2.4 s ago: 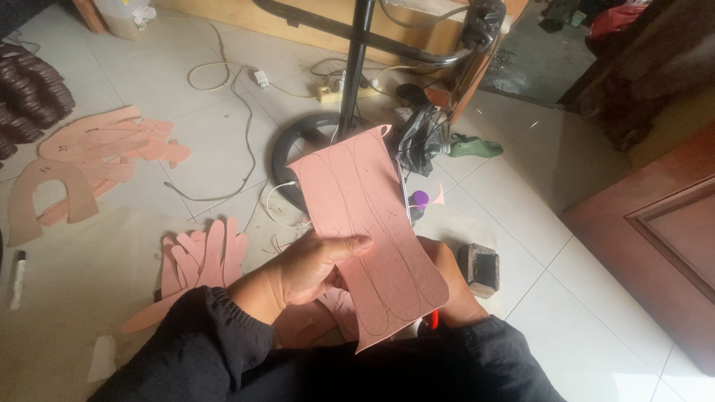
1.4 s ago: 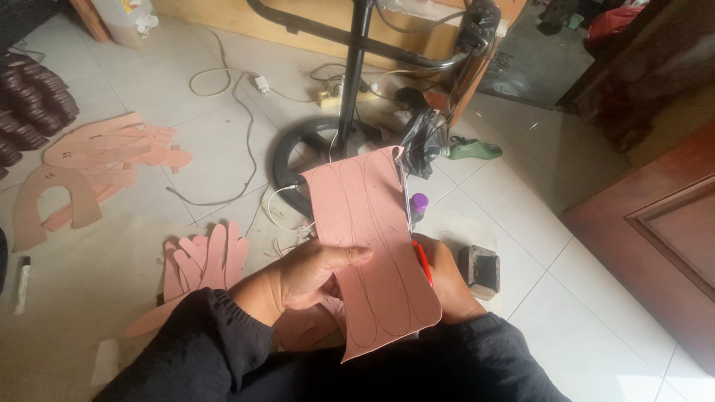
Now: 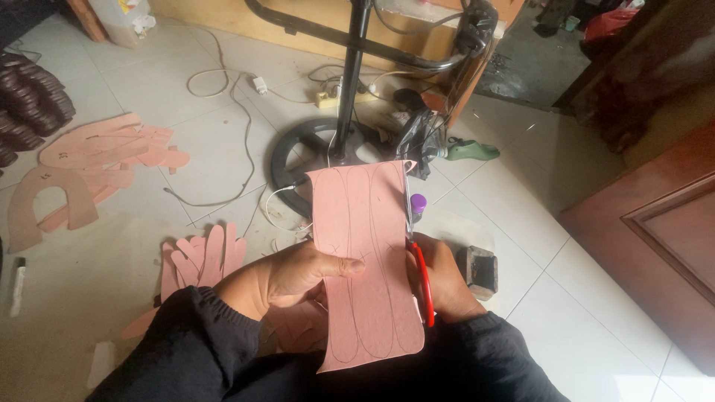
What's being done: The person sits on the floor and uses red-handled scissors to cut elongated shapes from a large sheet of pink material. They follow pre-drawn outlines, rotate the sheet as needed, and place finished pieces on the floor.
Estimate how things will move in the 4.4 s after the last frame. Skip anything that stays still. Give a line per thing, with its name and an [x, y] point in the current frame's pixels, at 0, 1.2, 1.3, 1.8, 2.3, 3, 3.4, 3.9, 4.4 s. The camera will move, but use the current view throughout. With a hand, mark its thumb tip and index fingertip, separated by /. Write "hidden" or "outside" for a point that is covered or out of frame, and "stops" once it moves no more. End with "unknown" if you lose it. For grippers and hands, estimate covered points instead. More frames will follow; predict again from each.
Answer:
red-handled scissors: [413, 246] [421, 246] [420, 243] [425, 245] [430, 245] [438, 246] [427, 227] [391, 244] [399, 243]
pink sheet with drawn outlines: [366, 264] [367, 278] [365, 277] [363, 282] [359, 280] [347, 286] [336, 201] [285, 207] [285, 214]
left hand: [358, 264]/[375, 253] [360, 280]/[380, 269] [359, 278]/[380, 266] [358, 285]/[375, 279] [355, 285]/[389, 275] [342, 283]/[368, 273] [343, 223]/[360, 202] [350, 205]/[367, 207] [360, 214]/[378, 216]
right hand: [407, 252]/[403, 264] [406, 253]/[401, 257] [404, 250]/[401, 262] [411, 253]/[408, 258] [411, 250]/[406, 262] [423, 257]/[430, 272] [411, 230]/[405, 259] [373, 248]/[374, 265] [378, 255]/[376, 261]

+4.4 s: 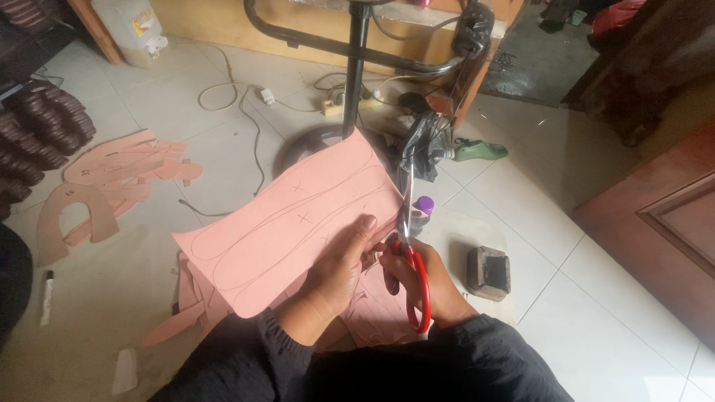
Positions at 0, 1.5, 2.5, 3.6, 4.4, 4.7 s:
red-handled scissors: [407, 246] [453, 221] [394, 254] stops
pink sheet with drawn outlines: [295, 221] [350, 184] [298, 171] [285, 191] stops
left hand: [366, 218]/[386, 219] [378, 250]/[386, 246] [361, 216]/[372, 216] [363, 216]/[373, 215] [364, 217]/[373, 222] [362, 218]/[371, 225]
right hand: [387, 258]/[385, 263] [418, 238]/[404, 229] [380, 264]/[383, 276] [382, 254]/[382, 256] [385, 255]/[391, 275] [386, 257]/[394, 277]

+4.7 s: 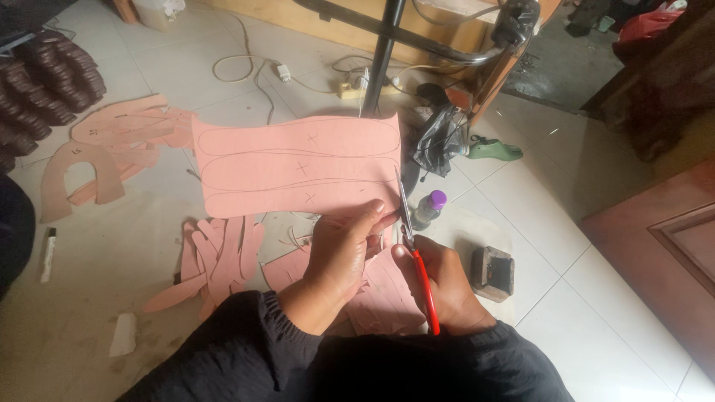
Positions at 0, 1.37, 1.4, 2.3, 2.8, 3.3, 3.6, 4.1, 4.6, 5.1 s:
red-handled scissors: [411, 243] [413, 249] [413, 249] [414, 255] [415, 261] [412, 260] [411, 259] [407, 260] stops
pink sheet with drawn outlines: [301, 168] [324, 151] [324, 151] [328, 146] [356, 144] [353, 143] [353, 143] [368, 140] stops
left hand: [378, 205]/[385, 213] [382, 213]/[391, 220] [382, 212]/[391, 221] [376, 216]/[383, 224] [388, 233]/[392, 233] [385, 232]/[390, 234] [381, 227]/[386, 228] [379, 207]/[373, 205] [377, 205]/[367, 203] [373, 208]/[368, 188]
right hand: [398, 247]/[403, 268] [394, 262]/[406, 266] [394, 261]/[406, 266] [398, 260]/[420, 283] [399, 265]/[407, 283] [397, 262]/[413, 293] [397, 263]/[415, 291] [393, 258]/[399, 280] [395, 258]/[408, 293] [397, 256]/[400, 293]

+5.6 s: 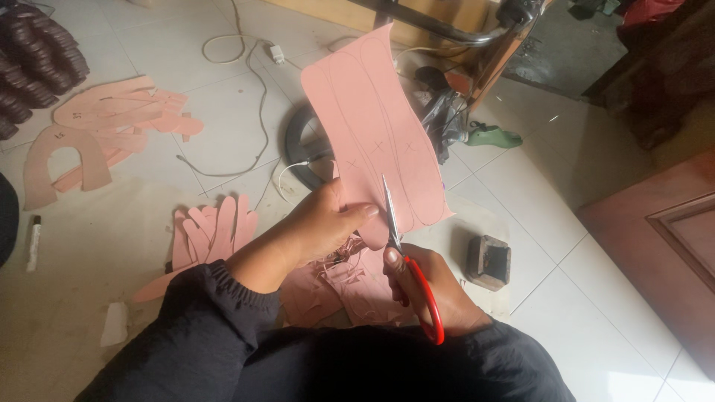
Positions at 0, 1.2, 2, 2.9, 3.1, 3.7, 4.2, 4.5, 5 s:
red-handled scissors: [398, 248] [396, 257] [393, 259] [391, 255] [392, 254] [381, 256] [386, 255] [387, 254] [397, 256]
pink sheet with drawn outlines: [375, 138] [380, 161] [382, 171] [379, 166] [378, 165] [366, 157] [378, 172] [387, 181] [396, 180]
left hand: [372, 209]/[376, 193] [365, 195]/[359, 190] [365, 197]/[363, 186] [363, 196]/[362, 192] [364, 195]/[366, 189] [349, 180]/[347, 168] [356, 193]/[357, 199] [360, 201]/[370, 216] [369, 205]/[364, 226]
right hand: [389, 249]/[394, 286] [388, 256]/[389, 292] [383, 257]/[386, 295] [381, 256]/[384, 290] [380, 256]/[387, 290] [374, 257]/[376, 294] [379, 263]/[376, 290] [379, 271]/[378, 294] [391, 273]/[387, 289]

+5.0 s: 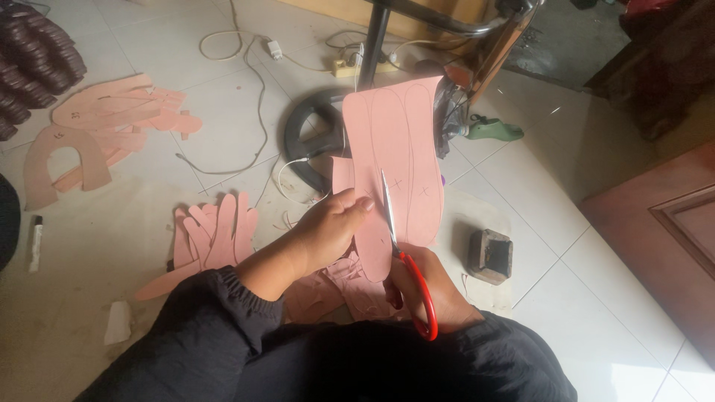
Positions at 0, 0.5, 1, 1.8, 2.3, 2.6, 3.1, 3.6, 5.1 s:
pink sheet with drawn outlines: [395, 175] [392, 176] [382, 187] [384, 190] [396, 199] [394, 197] [400, 205] [394, 201] [405, 213]
left hand: [369, 201]/[364, 222] [370, 198]/[373, 213] [357, 187]/[366, 194] [364, 195]/[372, 202] [376, 205]/[379, 217] [375, 205]/[381, 213] [379, 213]/[385, 220] [373, 201]/[379, 208] [376, 207]/[378, 213]
right hand: [392, 268]/[388, 285] [390, 266]/[389, 280] [385, 273]/[382, 286] [384, 272]/[372, 264] [402, 274]/[383, 264] [390, 273]/[385, 269] [389, 278]/[389, 270] [391, 274]/[388, 270] [381, 296]/[383, 270]

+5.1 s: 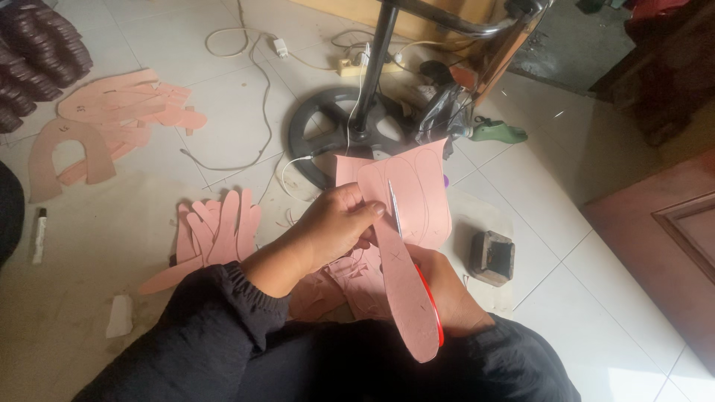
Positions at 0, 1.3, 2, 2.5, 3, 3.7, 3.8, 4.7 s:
red-handled scissors: [410, 257] [406, 246] [407, 246] [406, 241] [414, 248] stops
pink sheet with drawn outlines: [409, 212] [411, 213] [415, 216] [416, 214] [420, 222] [418, 222] [417, 218] [421, 228]
left hand: [380, 206]/[382, 212] [383, 208]/[390, 213] [380, 196]/[376, 210] [381, 195]/[385, 207] [388, 206]/[391, 219] [387, 204]/[391, 217] [386, 198]/[392, 210] [393, 199]/[401, 208]
right hand: [383, 295]/[386, 269] [392, 282]/[392, 265] [389, 277]/[384, 256] [393, 279]/[395, 267] [389, 283]/[383, 254] [395, 266]/[392, 256] [395, 261]/[391, 253] [401, 257]/[396, 264]

